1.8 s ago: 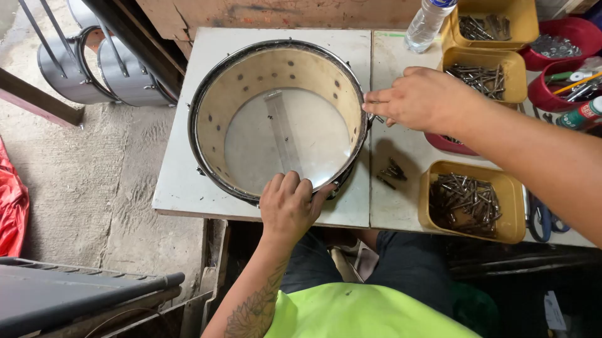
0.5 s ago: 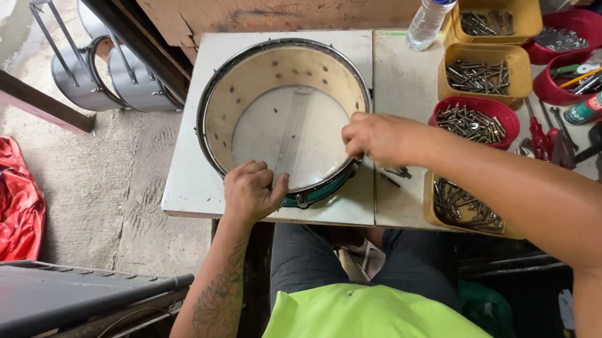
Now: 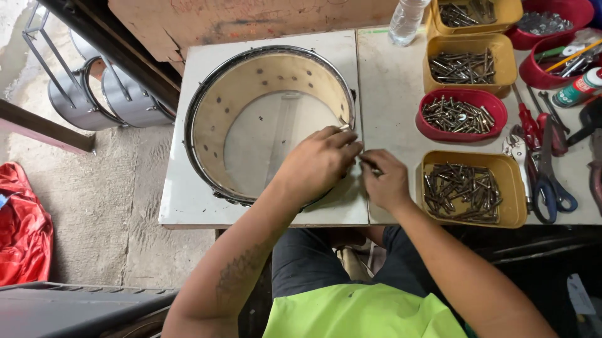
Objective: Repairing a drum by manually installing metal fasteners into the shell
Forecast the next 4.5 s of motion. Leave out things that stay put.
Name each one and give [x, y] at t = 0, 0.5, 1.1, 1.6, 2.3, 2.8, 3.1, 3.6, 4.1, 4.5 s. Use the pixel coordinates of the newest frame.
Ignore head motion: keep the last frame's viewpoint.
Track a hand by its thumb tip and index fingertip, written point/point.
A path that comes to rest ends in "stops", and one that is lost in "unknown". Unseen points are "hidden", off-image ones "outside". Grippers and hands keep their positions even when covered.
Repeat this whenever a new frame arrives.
teal snare drum: [270, 127] [279, 127] [288, 129] [296, 129] [292, 128] [291, 128] [293, 130] [297, 128] [296, 126] [302, 124]
metal tension rod with washer: hidden hidden [342, 136] [343, 145] [344, 155] [346, 154] [352, 160] hidden hidden hidden
left hand: [351, 159]/[356, 151] [324, 119]/[342, 100] [340, 141]/[344, 131] [352, 149]/[353, 158] [340, 140]/[342, 131] [341, 141]/[342, 135] [348, 160]/[335, 160] [355, 161]/[357, 154] [342, 136]/[341, 125] [354, 152]/[347, 144]
right hand: [361, 164]/[358, 159] [348, 167]/[349, 160] stops

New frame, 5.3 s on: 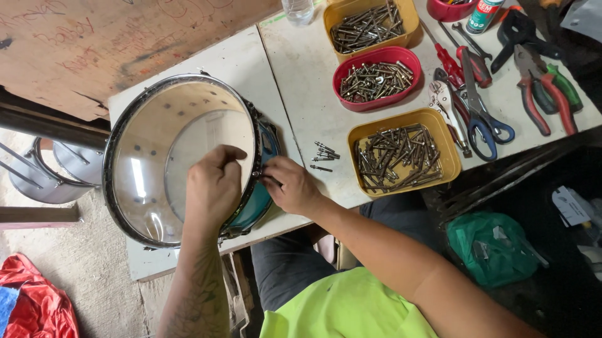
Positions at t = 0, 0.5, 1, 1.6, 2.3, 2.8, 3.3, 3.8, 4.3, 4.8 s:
metal tension rod with washer: hidden hidden hidden hidden [390, 181] [393, 187] [394, 187] [378, 179] [357, 179] [354, 180]
metal tension rod: hidden hidden hidden [404, 156] [407, 176] [402, 182] [401, 183] [418, 150] hidden hidden
left hand: [230, 163]/[242, 155] [258, 176]/[255, 174] [259, 174]/[257, 177] [249, 168]/[249, 165] [388, 176]/[387, 163] [393, 176]/[392, 164] [392, 176]/[391, 163] [377, 172]/[375, 158] [356, 168]/[352, 156] [353, 170]/[349, 159]
right hand: [261, 176]/[261, 177] [317, 162]/[314, 154] [393, 175]/[399, 171] [414, 165]/[408, 157] [410, 170]/[407, 157] [401, 173]/[398, 161] [400, 173]/[399, 160] [423, 148]/[414, 140] [405, 155]/[396, 157] [397, 166]/[400, 160]

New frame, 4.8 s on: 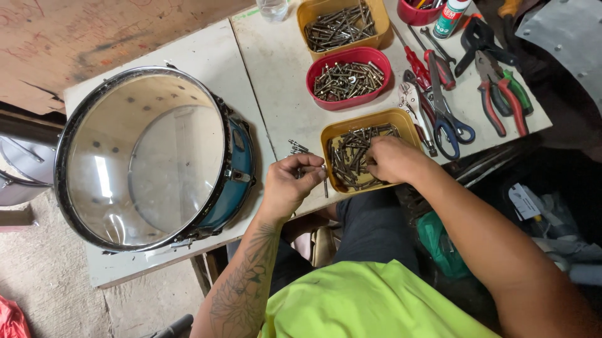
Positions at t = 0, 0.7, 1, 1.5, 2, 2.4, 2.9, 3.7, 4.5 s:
metal tension rod with washer: [325, 181] [340, 172] [358, 179] [357, 179] [341, 176] [331, 178] [349, 178] [356, 180] [302, 184]
metal tension rod: hidden [375, 159] [369, 175] [364, 179] [390, 142] hidden hidden hidden hidden
left hand: [324, 172]/[320, 160] [341, 169]/[338, 155] [357, 172]/[355, 157] [355, 171]/[352, 156] [338, 167]/[335, 153] [330, 170]/[326, 158] [349, 172]/[346, 159] [356, 172]/[353, 161] [297, 176]/[293, 166]
right hand: [368, 167]/[371, 161] [377, 157]/[373, 146] [372, 167]/[367, 162] [366, 170]/[362, 166] [392, 142]/[382, 135] [365, 175]/[369, 171] [372, 167]/[366, 156] [367, 170]/[361, 157] [350, 181]/[353, 177]

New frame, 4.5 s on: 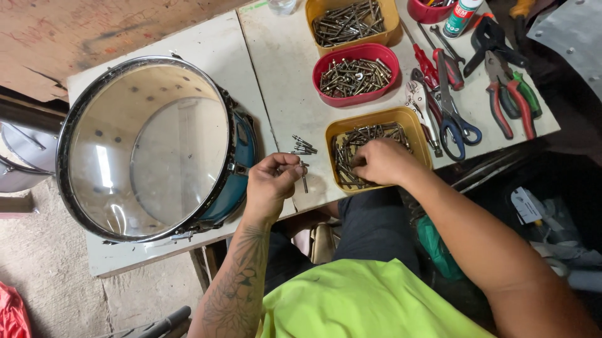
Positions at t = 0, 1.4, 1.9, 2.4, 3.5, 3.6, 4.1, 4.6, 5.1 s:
metal tension rod with washer: [305, 178] [299, 179] [297, 180] [297, 180] [341, 172] [347, 173] [353, 172] [351, 169] [303, 164]
left hand: [301, 170]/[297, 160] [296, 169]/[292, 160] [293, 170]/[290, 161] [293, 171]/[289, 162] [340, 163]/[334, 150] [345, 162]/[340, 150] [353, 163]/[347, 153] [351, 159]/[344, 150] [300, 157]/[294, 152]
right hand: [354, 177]/[357, 173] [349, 158]/[343, 155] [343, 162]/[342, 157] [371, 160]/[367, 152] [364, 160]/[356, 153] [363, 161]/[355, 155] [362, 165]/[361, 162] [363, 161]/[363, 159] [371, 129]/[377, 149]

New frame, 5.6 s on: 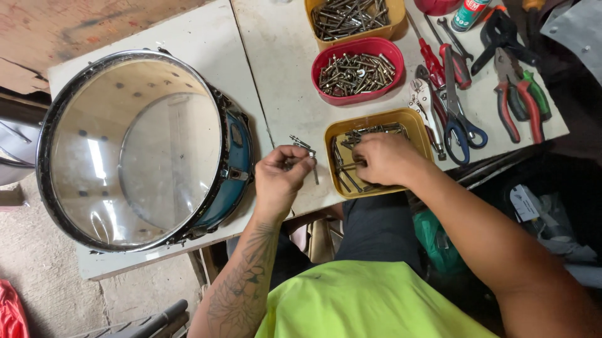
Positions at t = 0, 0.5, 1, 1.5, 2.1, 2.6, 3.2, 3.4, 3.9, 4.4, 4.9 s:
metal tension rod with washer: [314, 169] [361, 179] [371, 186] [317, 169] [305, 172] [306, 174] [307, 176] [309, 175] [353, 183] [357, 185] [342, 180]
metal tension rod: hidden [371, 174] [385, 187] hidden hidden hidden hidden hidden hidden hidden hidden
metal tension rod: hidden hidden hidden hidden hidden hidden hidden [353, 159] [363, 177] [364, 183] [367, 167]
left hand: [313, 160]/[305, 154] [361, 169]/[355, 157] [372, 175]/[366, 162] [314, 160]/[307, 152] [301, 163]/[294, 155] [301, 163]/[294, 156] [303, 166]/[295, 159] [305, 166]/[299, 158] [356, 175]/[350, 165] [358, 177]/[353, 166] [343, 169]/[338, 161]
right hand: [359, 170]/[364, 164] [378, 165]/[373, 148] [379, 177]/[377, 160] [381, 177]/[377, 168] [374, 164]/[369, 160] [359, 160]/[356, 157] [354, 171]/[363, 168] [360, 162]/[363, 153] [370, 175]/[364, 155] [369, 179]/[362, 161] [379, 165]/[373, 147]

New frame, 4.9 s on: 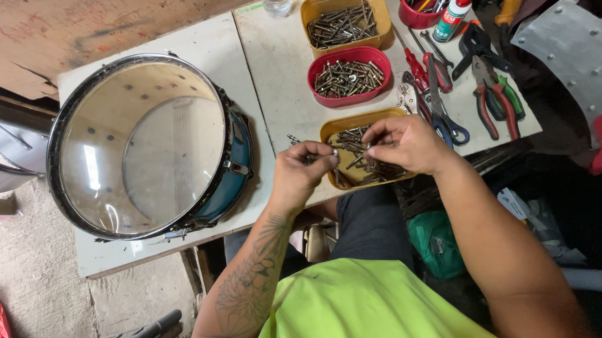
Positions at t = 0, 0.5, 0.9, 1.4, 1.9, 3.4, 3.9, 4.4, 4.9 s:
metal tension rod with washer: [336, 168] [312, 165] [306, 164] [298, 163] [300, 165] [309, 168] [306, 168] stops
left hand: [336, 157]/[331, 151] [310, 156]/[305, 150] [302, 156]/[297, 149] [297, 156]/[291, 150] [297, 156]/[292, 150] [306, 161]/[300, 155] [304, 161]/[298, 156] stops
right hand: [369, 156]/[363, 140] [351, 167]/[341, 162] [350, 165]/[359, 158] [356, 152]/[355, 146] [340, 171]/[345, 168] [324, 174]/[326, 159] [400, 137]/[393, 137] [396, 129]/[398, 136] [380, 142]/[388, 142]

